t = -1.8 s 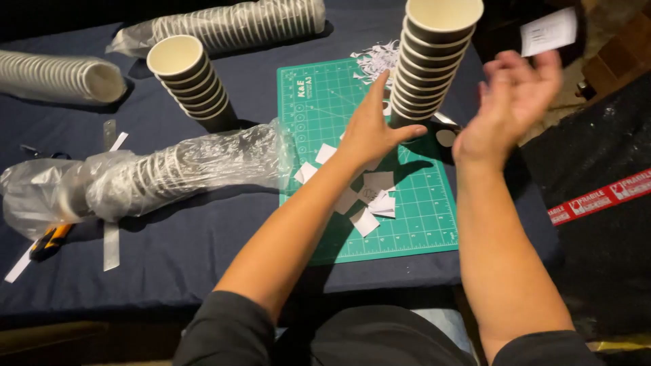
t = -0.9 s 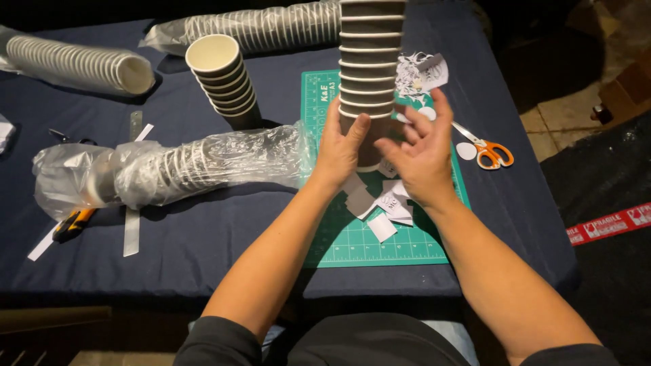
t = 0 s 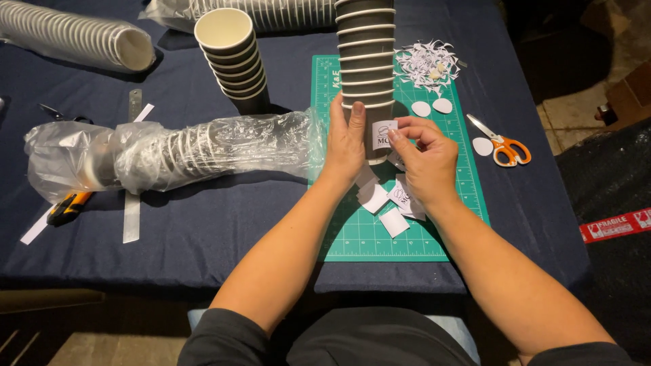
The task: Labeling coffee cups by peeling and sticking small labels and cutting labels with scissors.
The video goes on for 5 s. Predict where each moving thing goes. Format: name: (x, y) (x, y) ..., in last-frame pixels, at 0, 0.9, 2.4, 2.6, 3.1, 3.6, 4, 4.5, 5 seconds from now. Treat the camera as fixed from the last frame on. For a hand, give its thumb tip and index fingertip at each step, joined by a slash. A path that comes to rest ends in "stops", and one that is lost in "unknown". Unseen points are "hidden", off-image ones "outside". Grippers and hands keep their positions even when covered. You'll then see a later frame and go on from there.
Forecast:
tall stack of black paper cups: (366, 71) (364, 69) (410, 80) (424, 88) (352, 64) (367, 57) (359, 56) (363, 62) (412, 58)
black paper cup: (370, 134) (372, 135) (390, 152) (395, 160) (364, 117) (361, 113) (355, 115) (357, 118) (421, 130)
square white logo label: (384, 134) (374, 133) (394, 155) (399, 164) (374, 115) (368, 116) (365, 116) (366, 118) (427, 128)
square white logo label: hidden hidden hidden hidden (401, 159) (404, 153) (413, 143) (423, 147) hidden
left hand: (357, 104)/(352, 90) (341, 105)/(370, 100) (405, 135)/(387, 97) (405, 136)/(396, 103) (380, 101)/(350, 66) (375, 110)/(353, 64) (360, 116)/(319, 66) (365, 114)/(316, 52) (436, 96)/(403, 57)
right hand: (389, 133)/(393, 134) (379, 138)/(392, 110) (424, 105)/(416, 104) (409, 123)/(414, 96) (412, 143)/(421, 130) (411, 149)/(411, 150) (422, 138)/(422, 142) (425, 138)/(428, 147) (402, 138)/(434, 73)

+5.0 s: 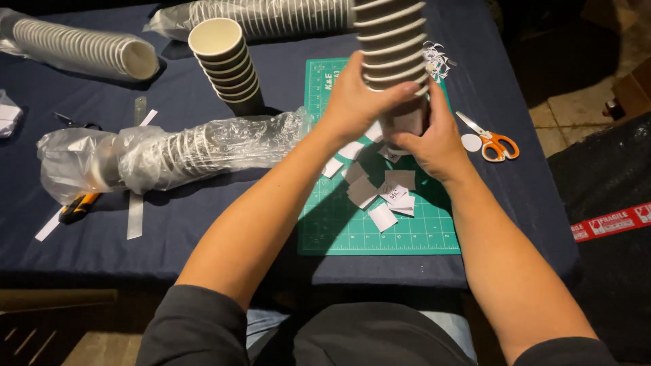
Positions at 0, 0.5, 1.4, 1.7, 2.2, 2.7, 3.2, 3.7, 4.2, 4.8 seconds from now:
tall stack of black paper cups: (393, 56) (395, 51) (338, 26) (355, 75) (411, 137) (390, 94) (347, 54) (343, 58) stops
black paper cup: (403, 124) (410, 127) (404, 127) (460, 93) (482, 23) hidden hidden hidden hidden hidden
black paper cup: hidden hidden (369, 75) (359, 138) (375, 206) (360, 166) (350, 107) (346, 111) stops
square white logo label: (409, 122) (418, 120) (408, 128) (472, 93) hidden hidden hidden hidden hidden hidden
square white logo label: hidden hidden hidden (420, 149) (420, 149) (420, 149) (418, 149) (394, 114) (373, 125) (378, 122)
left hand: (415, 91)/(386, 56) (418, 82)/(394, 60) (371, 34)/(337, 18) (381, 92)/(363, 70) (396, 183)/(408, 133) (391, 141)/(389, 103) (374, 87)/(345, 67) (371, 114)/(372, 118) (366, 128)/(369, 132) (375, 135)/(377, 131)
right hand: (388, 133)/(417, 70) (393, 130)/(402, 108) (383, 136)/(405, 104) (455, 77)/(452, 84) (488, 35)/(429, 44) (506, 21)/(475, 3) (419, 142)/(421, 146) (397, 117)/(402, 104) (369, 143)/(369, 128) (375, 138)/(374, 129)

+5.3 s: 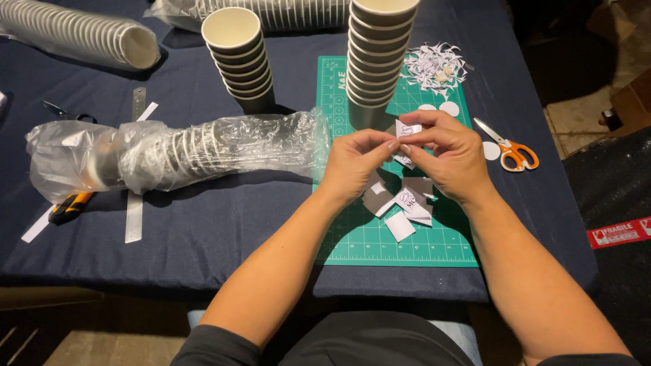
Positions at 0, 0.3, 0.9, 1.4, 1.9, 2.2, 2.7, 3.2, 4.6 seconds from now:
left hand: (398, 143)/(398, 138) (400, 144)/(400, 138) (398, 144)/(399, 138) (398, 144)/(398, 139) (400, 145)/(400, 138) (400, 145)/(400, 138) (399, 146)/(398, 140) (394, 146)/(396, 141) (384, 120)/(381, 118)
right hand: (399, 148)/(399, 136) (399, 147)/(399, 137) (398, 149)/(401, 139) (400, 150)/(402, 139) (400, 146)/(398, 138) (401, 146)/(400, 140) (401, 147)/(400, 139) (392, 150)/(396, 139) (411, 128)/(414, 128)

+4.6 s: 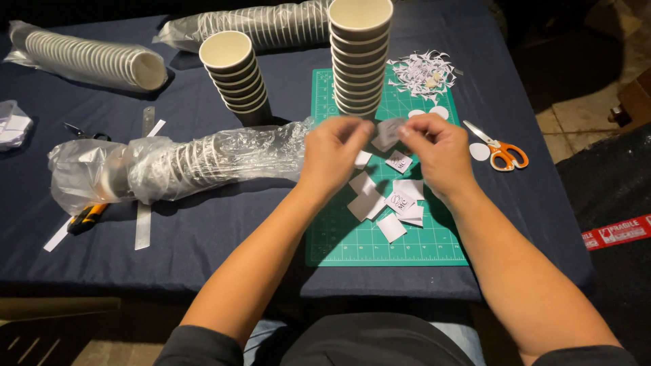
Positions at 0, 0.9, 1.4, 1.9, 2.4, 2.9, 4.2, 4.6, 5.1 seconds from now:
tall stack of black paper cups: (359, 63) (379, 68) (363, 70) (341, 76) (353, 79) (358, 79) (361, 81) stops
black paper cup: (357, 118) (394, 128) (384, 127) (355, 126) (361, 137) (364, 140) stops
square white logo label: (392, 130) (454, 70) (446, 77) (402, 102) (381, 141) (378, 142) (378, 142) (377, 143) (372, 141)
left hand: (369, 126)/(368, 123) (399, 106)/(365, 76) (373, 105)/(362, 81) (352, 101)/(345, 82) (362, 108)/(345, 84) (351, 118)/(339, 90) (353, 117)/(344, 89) (354, 118)/(353, 89) (347, 115)/(354, 89)
right hand: (399, 132)/(401, 132) (385, 148)/(454, 93) (374, 152)/(447, 97) (401, 133)/(411, 110) (383, 141)/(387, 145) (381, 142)/(385, 144) (381, 141)/(386, 142) (375, 141)/(406, 121) (375, 143)/(389, 110)

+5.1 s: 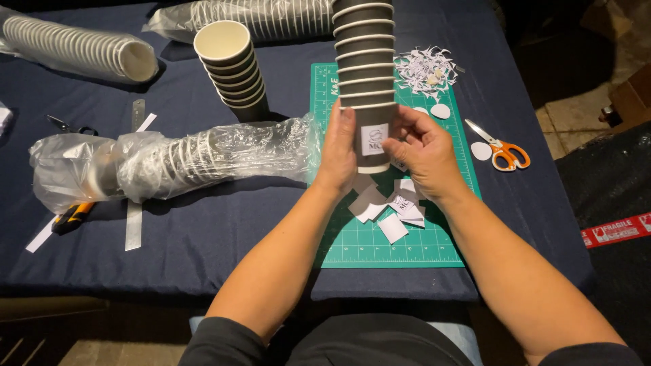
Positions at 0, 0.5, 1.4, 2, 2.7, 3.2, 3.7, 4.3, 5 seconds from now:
tall stack of black paper cups: (367, 79) (382, 81) (447, 89) (420, 130) (372, 74) (361, 69) stops
black paper cup: (371, 139) (381, 145) (410, 167) (321, 25) hidden hidden hidden hidden hidden
square white logo label: (374, 139) (387, 147) (417, 169) (335, 20) hidden hidden hidden hidden hidden
square white logo label: (400, 162) (400, 162) (400, 162) (400, 162) (400, 162) (414, 126) (392, 136) stops
left hand: (349, 112)/(356, 85) (368, 120)/(359, 83) (439, 181)/(416, 106) (331, 15)/(291, 3) (398, 37)/outside (369, 51)/(305, 0) (381, 138)/(383, 143) (386, 147)/(390, 144) (387, 149)/(387, 143)
right hand: (378, 142)/(392, 107) (368, 166)/(385, 128) (431, 111)/(434, 95) (449, 160)/(410, 136) (413, 139)/(418, 124) (413, 130)/(418, 127) (399, 138)/(402, 122) (387, 150)/(389, 139) (388, 151)/(388, 141)

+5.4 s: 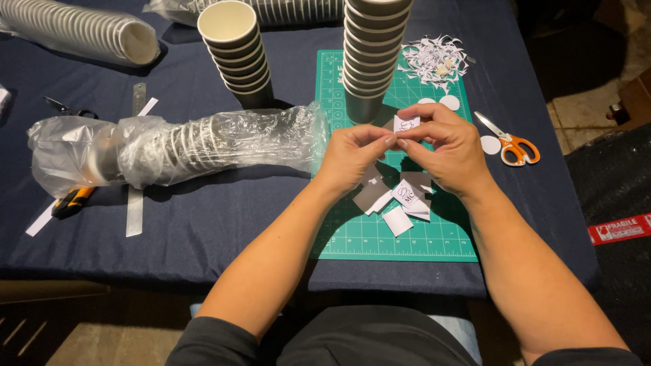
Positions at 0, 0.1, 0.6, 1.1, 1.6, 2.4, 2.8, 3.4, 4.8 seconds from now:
square white logo label: (406, 125) (406, 126) (405, 126) (404, 126) (406, 125) (408, 125) (402, 128) (426, 109) (463, 55)
left hand: (396, 138)/(397, 133) (395, 139)/(396, 134) (396, 141)/(397, 136) (394, 143)/(396, 137) (396, 141)/(399, 135) (396, 141)/(399, 134) (390, 141)/(392, 135) (376, 160)/(373, 163) (407, 93)/(376, 61)
right hand: (397, 141)/(397, 131) (397, 141)/(396, 132) (399, 143)/(396, 136) (400, 143)/(394, 139) (401, 141)/(395, 134) (400, 141)/(397, 132) (393, 143)/(393, 129) (441, 105)/(437, 110) (430, 113)/(469, 71)

